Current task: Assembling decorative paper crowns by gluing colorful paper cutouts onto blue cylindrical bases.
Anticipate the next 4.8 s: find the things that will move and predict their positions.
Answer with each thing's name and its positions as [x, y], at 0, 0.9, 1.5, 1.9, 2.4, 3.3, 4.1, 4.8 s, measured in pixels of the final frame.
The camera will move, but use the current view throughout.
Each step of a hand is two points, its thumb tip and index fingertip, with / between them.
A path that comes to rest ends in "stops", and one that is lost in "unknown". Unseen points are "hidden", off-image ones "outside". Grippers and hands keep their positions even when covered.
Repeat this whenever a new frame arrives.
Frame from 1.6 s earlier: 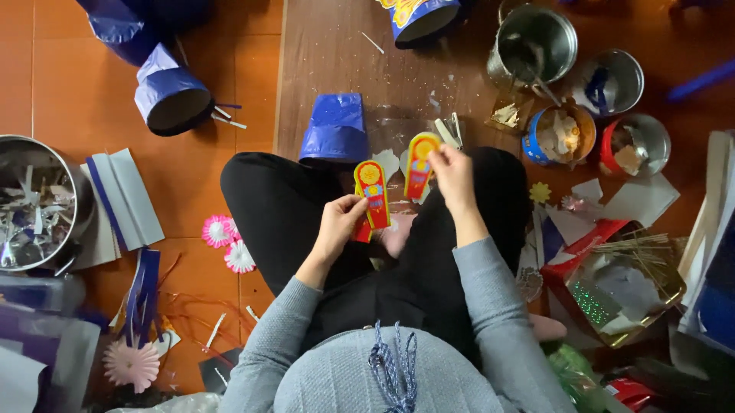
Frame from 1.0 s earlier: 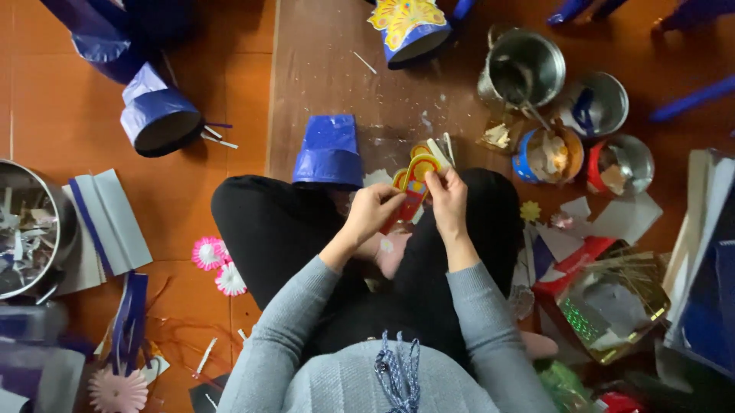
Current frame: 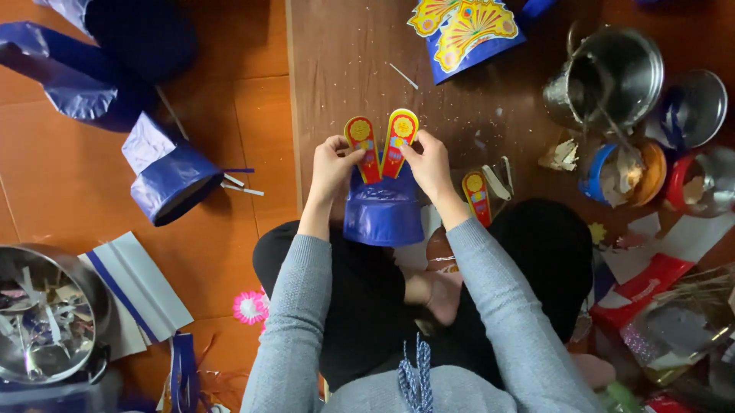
red and yellow paper tab: [399, 142] [399, 142] [401, 157] stops
yellow fan-patterned paper cutout: hidden hidden hidden hidden [445, 238] [379, 237] [389, 246] [381, 237]
wooden glue stick: [614, 128] [614, 128] [614, 128] [614, 128] [614, 128] [487, 266] [430, 222] [427, 241]
left hand: [369, 155]/[360, 147] [371, 150]/[364, 142] [369, 146]/[353, 136] [325, 164]/[318, 157] [432, 262]/[430, 254] [378, 243]/[363, 209] [361, 236]/[361, 214] [353, 230]/[355, 211]
right hand: [399, 147]/[407, 146] [399, 151]/[403, 148] [444, 204]/[440, 194] [443, 218]/[440, 201] [501, 190]/[505, 185] [505, 281]/[492, 265] [475, 270]/[467, 260] [466, 281]/[455, 270]

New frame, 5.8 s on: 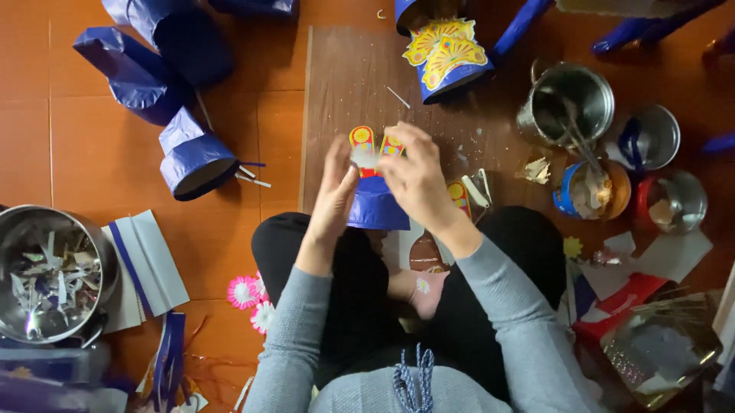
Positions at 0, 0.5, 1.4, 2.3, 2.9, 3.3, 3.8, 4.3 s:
red and yellow paper tab: [362, 143] [362, 143] [362, 143] [366, 127] [366, 126] [357, 146] stops
red and yellow paper tab: [392, 145] [392, 145] [392, 145] [400, 126] [401, 122] [388, 147] stops
yellow fan-patterned paper cutout: [367, 157] [377, 153] [382, 160] [372, 171] stops
yellow fan-patterned paper cutout: [407, 242] [407, 242] [407, 242] [407, 242] [407, 242] [407, 242] [402, 238] [413, 222]
wooden glue stick: [579, 140] [579, 140] [579, 140] [579, 140] [579, 140] [579, 140] [579, 140] [574, 112]
left hand: [359, 169]/[341, 136] [353, 153]/[347, 158] [365, 159]/[356, 162] [366, 136]/[367, 139] [360, 135]/[361, 138] [325, 168]/[329, 164] [412, 253]/[410, 220] [406, 228]/[411, 226]
right hand: [377, 165]/[379, 164] [398, 155]/[406, 155] [401, 166]/[408, 170] [400, 139]/[401, 141] [406, 141]/[409, 141] [422, 225]/[421, 215] [426, 232]/[421, 232] [571, 127]/[573, 128]

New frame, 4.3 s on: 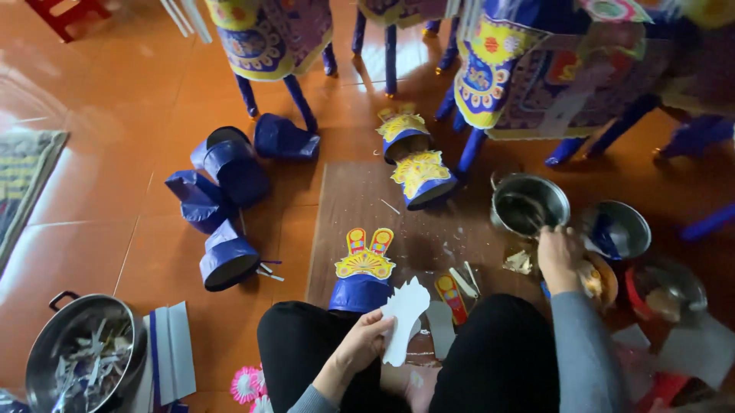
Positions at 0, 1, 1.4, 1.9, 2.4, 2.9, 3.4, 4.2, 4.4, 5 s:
yellow fan-patterned paper cutout: [403, 318] [364, 296] [366, 288] [351, 280] [345, 286] [389, 305] [420, 318] [425, 322] [407, 334] [381, 291]
wooden glue stick: [542, 224] [395, 293] [375, 315] [374, 354] [538, 244] stops
left hand: [391, 321]/[397, 320] [361, 316]/[347, 280] [347, 299]/[346, 281] [327, 292]/[333, 276] [319, 294]/[328, 279] [360, 305]/[369, 296] [301, 334]/[281, 312] [279, 329]/[249, 310] [289, 324]/[277, 309] [343, 291]/[343, 295]
right hand: [545, 236]/[548, 237] [432, 333]/[418, 314] [422, 342]/[408, 325] [423, 383]/[408, 368] [521, 309]/[518, 301] [391, 324]/[384, 321] [423, 322]/[422, 323] [429, 325]/[429, 326] [415, 333]/[415, 334] [405, 299]/[408, 300]

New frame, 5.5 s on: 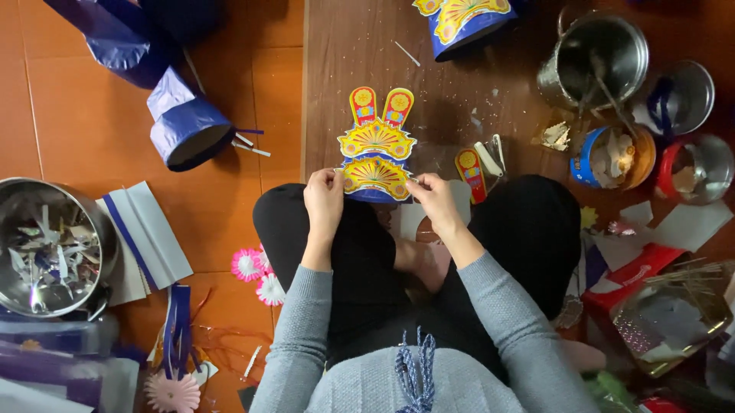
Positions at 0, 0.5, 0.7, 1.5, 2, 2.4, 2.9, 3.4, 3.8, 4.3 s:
blue paper crown base: [377, 170] [377, 170] [377, 170] [371, 143] [370, 142] [372, 139] [373, 144] [372, 132] [416, 176] [409, 197]
red and yellow paper tab: [364, 107] [364, 107] [364, 107] [348, 40] [322, 37] [328, 31] [331, 26] [331, 35] [357, 126] [316, 185]
red and yellow paper tab: [397, 108] [397, 108] [397, 108] [402, 45] [386, 29] [395, 25] [402, 22] [386, 30] [392, 103] [331, 144]
yellow fan-patterned paper cutout: [377, 140] [377, 140] [377, 140] [371, 98] [362, 97] [365, 96] [366, 94] [363, 90] [395, 150] [365, 170]
yellow fan-patterned paper cutout: [376, 177] [375, 170] [374, 170] [370, 167] [374, 171] [375, 171] [376, 172] [377, 154] [428, 191] [416, 203]
left hand: [340, 173]/[338, 182] [339, 173]/[338, 180] [339, 174]/[338, 181] [319, 175]/[322, 162] [330, 173]/[320, 149] [332, 178]/[316, 152] [332, 179]/[316, 150] [327, 172]/[322, 153] [393, 235]/[380, 203] [381, 212]/[405, 171]
right hand: [404, 184]/[409, 188] [407, 180]/[409, 151] [405, 186]/[405, 177] [403, 180]/[392, 170] [423, 169]/[406, 163] [427, 167]/[413, 161] [427, 167]/[411, 159] [411, 181]/[399, 188] [409, 185]/[397, 196] [449, 187]/[434, 195]

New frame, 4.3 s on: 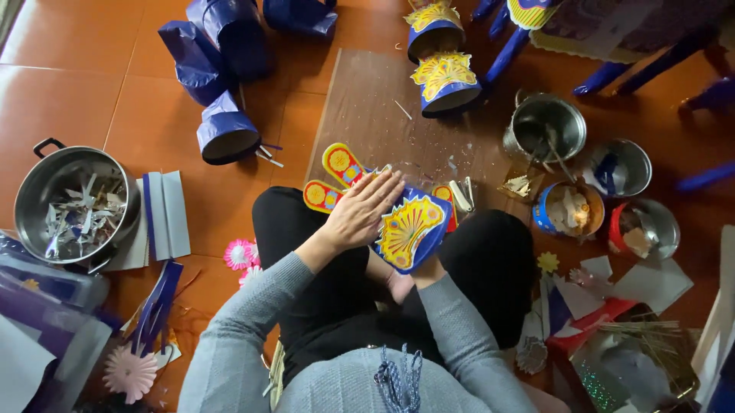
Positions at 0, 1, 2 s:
blue paper crown base: [404, 224] [374, 171] [365, 2]
red and yellow paper tab: [325, 197] [314, 142] outside
red and yellow paper tab: [345, 165] [336, 119] outside
yellow fan-patterned paper cutout: [370, 193] [352, 150] outside
yellow fan-patterned paper cutout: [409, 228] [385, 174] outside
left hand: [377, 218]/[402, 183] [333, 159]/[329, 154] [312, 106]/[319, 106]
right hand: [439, 212]/[425, 217] [399, 169]/[385, 174] [322, 25]/[326, 30]

